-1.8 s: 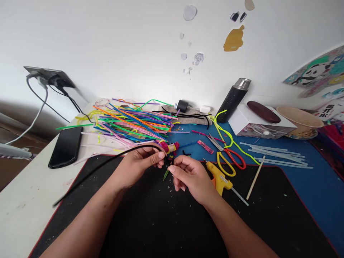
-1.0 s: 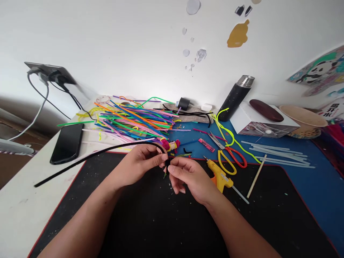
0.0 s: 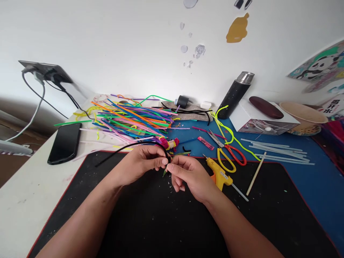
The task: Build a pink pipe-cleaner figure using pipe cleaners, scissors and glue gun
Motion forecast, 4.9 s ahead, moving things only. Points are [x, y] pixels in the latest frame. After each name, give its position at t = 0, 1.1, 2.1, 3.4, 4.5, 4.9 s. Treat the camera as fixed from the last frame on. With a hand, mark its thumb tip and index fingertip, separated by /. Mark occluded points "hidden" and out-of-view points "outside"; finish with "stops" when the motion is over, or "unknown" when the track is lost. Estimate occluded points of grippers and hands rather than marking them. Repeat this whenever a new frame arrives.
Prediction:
long black pipe cleaner: [137, 143] [127, 138] [130, 143] [139, 144] [139, 145] [135, 146]
left hand: [171, 162]/[166, 165] [169, 159]/[165, 159] [169, 158]/[166, 158] [171, 160]/[169, 161] [167, 159]/[165, 161] [172, 163]/[167, 169]

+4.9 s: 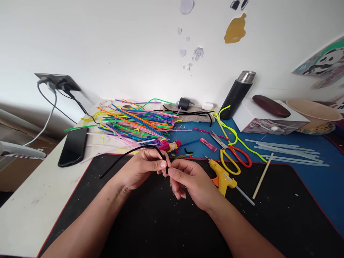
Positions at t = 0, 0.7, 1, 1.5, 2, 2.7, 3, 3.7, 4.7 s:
long black pipe cleaner: [135, 148] [125, 147] [129, 169] [119, 151] [121, 147] [106, 139] [116, 142] [121, 126] [140, 123]
red and yellow scissors: [228, 150] [228, 150] [228, 150] [228, 150] [227, 150] [229, 151] [236, 149] [224, 178] [213, 190]
left hand: [171, 164]/[167, 170] [163, 158]/[161, 160] [172, 160]/[168, 160] [172, 162]/[163, 166] [172, 164]/[165, 169] [169, 162]/[166, 164] [166, 158]/[164, 159] [171, 158]/[167, 158] [175, 160]/[177, 161]
right hand: [166, 168]/[165, 176] [172, 180]/[174, 187] [218, 171]/[218, 178] [236, 158]/[236, 152] [233, 163]/[232, 152] [232, 163]/[231, 155] [239, 154]/[235, 152] [230, 202]/[206, 165] [208, 204]/[198, 184]

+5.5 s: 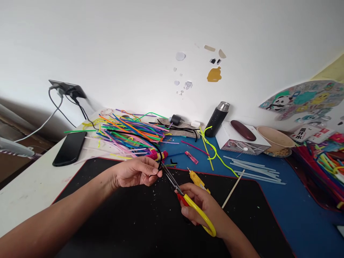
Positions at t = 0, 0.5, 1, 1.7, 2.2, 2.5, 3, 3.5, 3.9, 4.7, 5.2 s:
long black pipe cleaner: [137, 135] [137, 137] [143, 137] [142, 154] [152, 149] [152, 147] [161, 145] [176, 139] [182, 139] [152, 145] [130, 120]
red and yellow scissors: [184, 196] [183, 194] [186, 184] [180, 186] [186, 190] [183, 188] [181, 189] [183, 188] [183, 188] [181, 188] [170, 206]
left hand: [158, 173]/[158, 175] [161, 176]/[157, 178] [165, 172]/[164, 175] [173, 195]/[167, 198] [169, 192]/[166, 196] [169, 195]/[168, 199] [169, 198]/[168, 202] [171, 195]/[170, 201] [171, 191]/[167, 200] [167, 191]/[163, 196] [152, 167]/[150, 170]
right hand: [180, 210]/[175, 194] [177, 206]/[174, 192] [181, 192]/[177, 182] [173, 196]/[173, 184] [177, 189]/[176, 187] [174, 190]/[171, 185] [170, 193]/[170, 192] [171, 189]/[172, 189] [171, 188]/[172, 188] [171, 187]/[170, 188] [173, 208]/[159, 205]

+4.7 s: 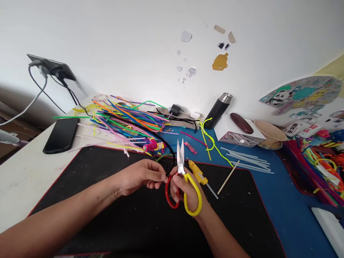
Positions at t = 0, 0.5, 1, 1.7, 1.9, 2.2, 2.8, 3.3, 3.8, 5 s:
long black pipe cleaner: [153, 133] [131, 105] [120, 104] [148, 106] [154, 111] [154, 113] [156, 118] [160, 122] [159, 127] [154, 136]
red and yellow scissors: [182, 176] [172, 192] [167, 197] [170, 185] [170, 184] [170, 185] [170, 186] [171, 187] [172, 189] [183, 183]
left hand: [170, 179]/[165, 183] [154, 156]/[152, 159] [148, 155]/[147, 158] [149, 161]/[148, 164] [152, 163]/[151, 168] [155, 164]/[153, 168] [156, 166]/[154, 171] [156, 167]/[154, 172] [158, 169]/[156, 172] [150, 158]/[149, 162]
right hand: [173, 175]/[171, 176] [177, 194]/[160, 191] [164, 199]/[151, 199] [155, 183]/[157, 184] [156, 183]/[158, 184] [156, 185]/[159, 187] [157, 188]/[160, 189] [158, 189]/[162, 190] [161, 190]/[166, 194] [172, 176]/[171, 182]

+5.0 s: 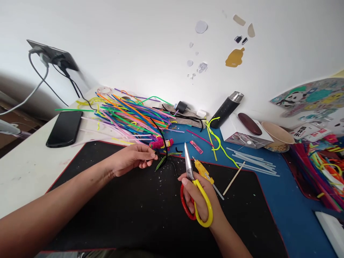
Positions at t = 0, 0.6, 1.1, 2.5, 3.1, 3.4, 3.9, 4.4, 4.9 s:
red and yellow scissors: [192, 183] [179, 158] [173, 156] [174, 162] stops
left hand: [159, 157]/[156, 160] [155, 154]/[154, 158] [154, 153]/[154, 158] [164, 168]/[160, 174] [164, 169]/[160, 175] [164, 170]/[160, 176] [164, 169]/[160, 174] stops
right hand: [181, 176]/[178, 182] [168, 157]/[171, 158] [162, 156]/[168, 160] [165, 160]/[167, 163] [163, 161]/[166, 163] [161, 161]/[165, 163] stops

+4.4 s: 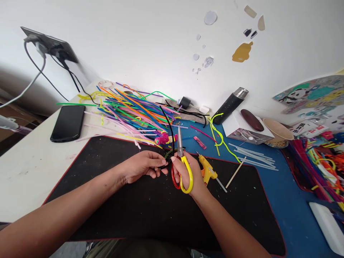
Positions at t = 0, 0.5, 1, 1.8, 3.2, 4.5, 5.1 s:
long black pipe cleaner: [172, 133] [171, 133] [172, 134] [172, 134] [165, 131] [178, 127] [172, 127]
red and yellow scissors: [181, 158] [180, 159] [180, 159] [180, 159] [183, 167] [171, 182] [170, 183]
left hand: [171, 163]/[166, 167] [171, 164]/[165, 167] [171, 164]/[165, 167] [172, 163]/[165, 167] [164, 155]/[158, 157] [160, 164]/[154, 165] [161, 165]/[154, 167]
right hand: [169, 157]/[173, 159] [168, 158]/[173, 159] [168, 157]/[173, 159] [168, 157]/[173, 160] [179, 161]/[172, 166] [158, 181]/[159, 187] [157, 182]/[161, 188]

